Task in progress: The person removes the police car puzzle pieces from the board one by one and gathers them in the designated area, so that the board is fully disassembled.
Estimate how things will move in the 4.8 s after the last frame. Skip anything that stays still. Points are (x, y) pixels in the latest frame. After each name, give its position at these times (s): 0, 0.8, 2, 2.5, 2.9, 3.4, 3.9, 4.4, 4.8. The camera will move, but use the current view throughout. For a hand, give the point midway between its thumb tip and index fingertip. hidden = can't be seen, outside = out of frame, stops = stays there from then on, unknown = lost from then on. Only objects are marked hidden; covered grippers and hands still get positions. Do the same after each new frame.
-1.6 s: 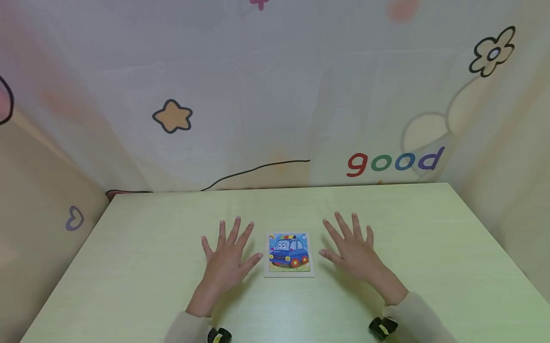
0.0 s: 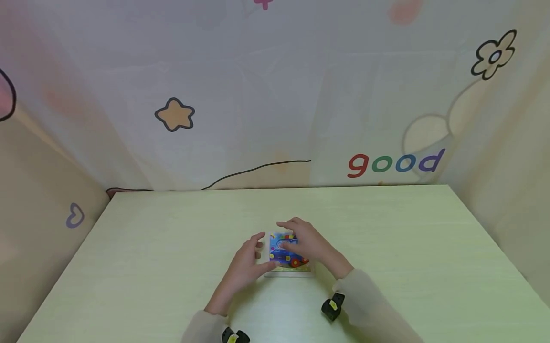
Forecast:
sky-blue corner puzzle piece with orange mark: (276, 239) (277, 240) (276, 240) (275, 239) (277, 238) (334, 228) (355, 232) stops
left hand: (275, 241) (275, 251) stops
right hand: (281, 231) (280, 235) (280, 235) (279, 234) (281, 230) (332, 222) (352, 225) stops

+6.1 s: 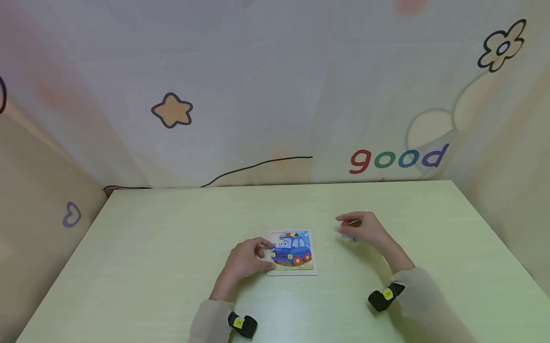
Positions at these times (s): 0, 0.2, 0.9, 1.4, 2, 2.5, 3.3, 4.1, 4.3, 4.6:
puzzle piece with police roof lights: (291, 236) (291, 236) (291, 235) (291, 235) (291, 235) (291, 236) (314, 232) (367, 227) stops
right hand: (337, 220) (320, 222) (292, 230) (292, 232) (292, 233) (294, 230) (319, 225) (366, 220) (368, 222) (366, 225)

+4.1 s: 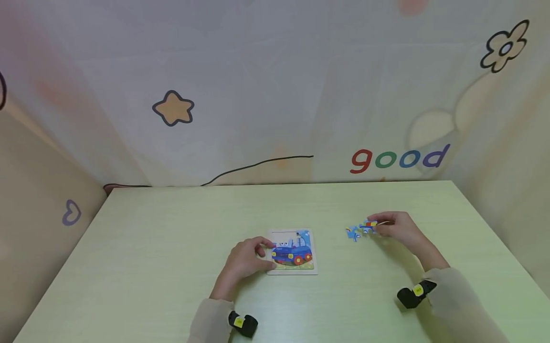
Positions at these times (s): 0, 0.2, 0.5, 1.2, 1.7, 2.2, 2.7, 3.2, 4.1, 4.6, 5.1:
sky-blue corner puzzle piece with cloud: (304, 235) (304, 235) (304, 235) (304, 235) (304, 235) (304, 235) (304, 235) (304, 236) (304, 235) (304, 233) (348, 226)
right hand: (367, 220) (369, 222) (367, 224) (365, 225) (365, 226) (365, 226) (336, 226) (309, 230) (304, 231) (305, 229) (347, 221)

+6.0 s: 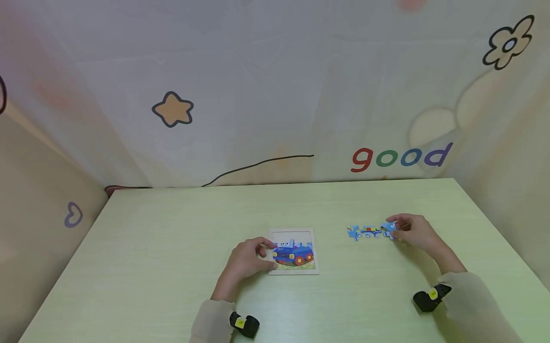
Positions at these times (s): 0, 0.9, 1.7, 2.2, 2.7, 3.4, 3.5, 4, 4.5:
right hand: (383, 224) (382, 226) (370, 224) (319, 230) (287, 240) stops

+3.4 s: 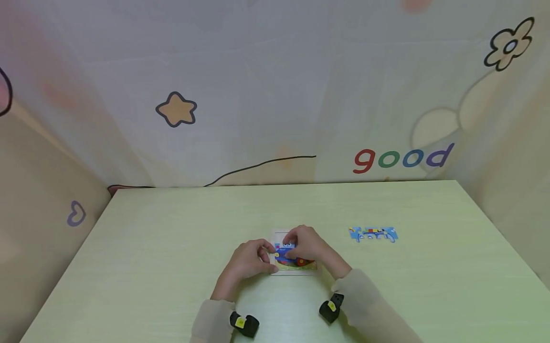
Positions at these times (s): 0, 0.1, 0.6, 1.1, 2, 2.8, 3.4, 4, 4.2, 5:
blue puzzle piece with car hood and eye: (282, 251) (282, 251) (282, 250) (281, 250) (281, 249) (280, 248) (283, 245) (324, 243) (342, 245) (364, 249)
right hand: (287, 245) (286, 245) (287, 244) (288, 243) (287, 241) (285, 240) (289, 237) (326, 236) (342, 236) (362, 244)

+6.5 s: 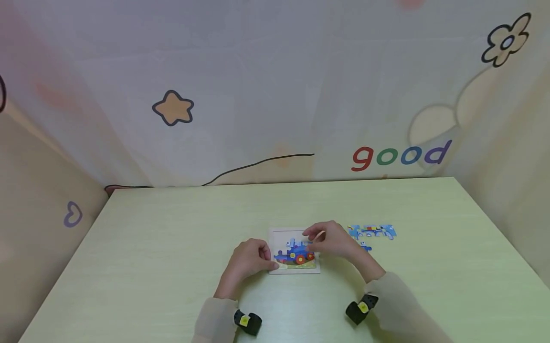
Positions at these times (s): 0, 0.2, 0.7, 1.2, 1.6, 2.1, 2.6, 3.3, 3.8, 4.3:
right hand: (306, 237) (295, 239) (293, 241) (293, 241) (293, 240) (294, 239) (295, 238) (296, 239) (295, 237) (297, 231)

